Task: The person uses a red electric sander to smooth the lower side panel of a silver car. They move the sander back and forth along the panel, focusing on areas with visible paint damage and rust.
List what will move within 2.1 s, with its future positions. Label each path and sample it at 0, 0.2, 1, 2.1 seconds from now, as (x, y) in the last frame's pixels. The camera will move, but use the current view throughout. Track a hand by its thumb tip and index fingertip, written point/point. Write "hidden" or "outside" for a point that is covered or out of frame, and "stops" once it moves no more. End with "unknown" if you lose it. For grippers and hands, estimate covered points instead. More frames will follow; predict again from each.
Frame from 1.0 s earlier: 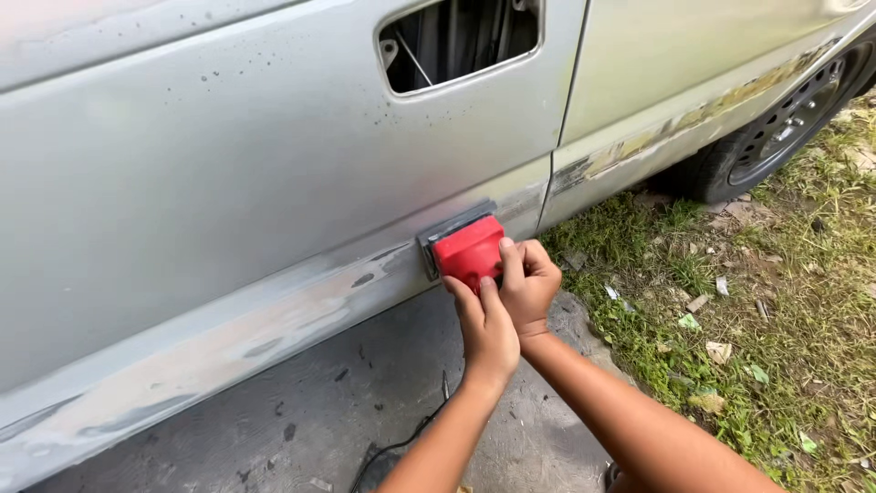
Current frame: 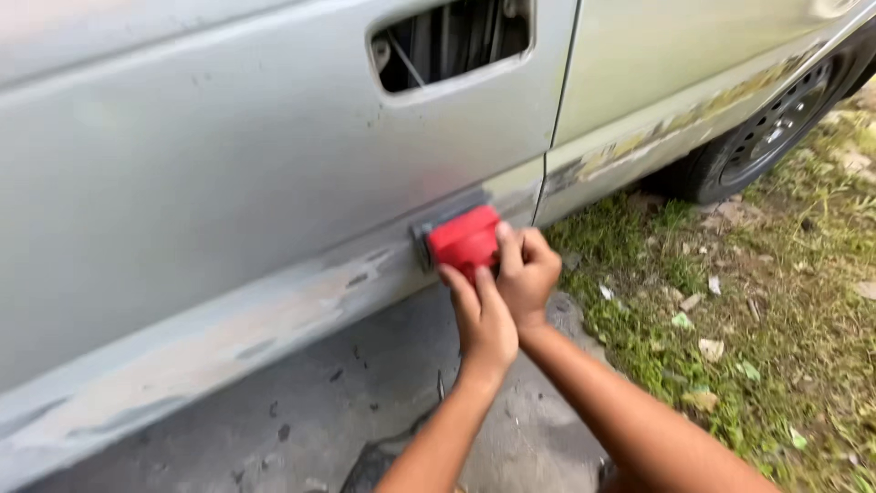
red electric sander: (461, 240) (464, 257) (458, 266) (469, 249)
left hand: (480, 267)/(446, 263) (481, 285)/(447, 282) (491, 271)/(477, 294) (495, 249)/(487, 275)
right hand: (505, 230)/(506, 263) (499, 251)/(500, 280) (498, 259)/(492, 284) (510, 245)/(505, 265)

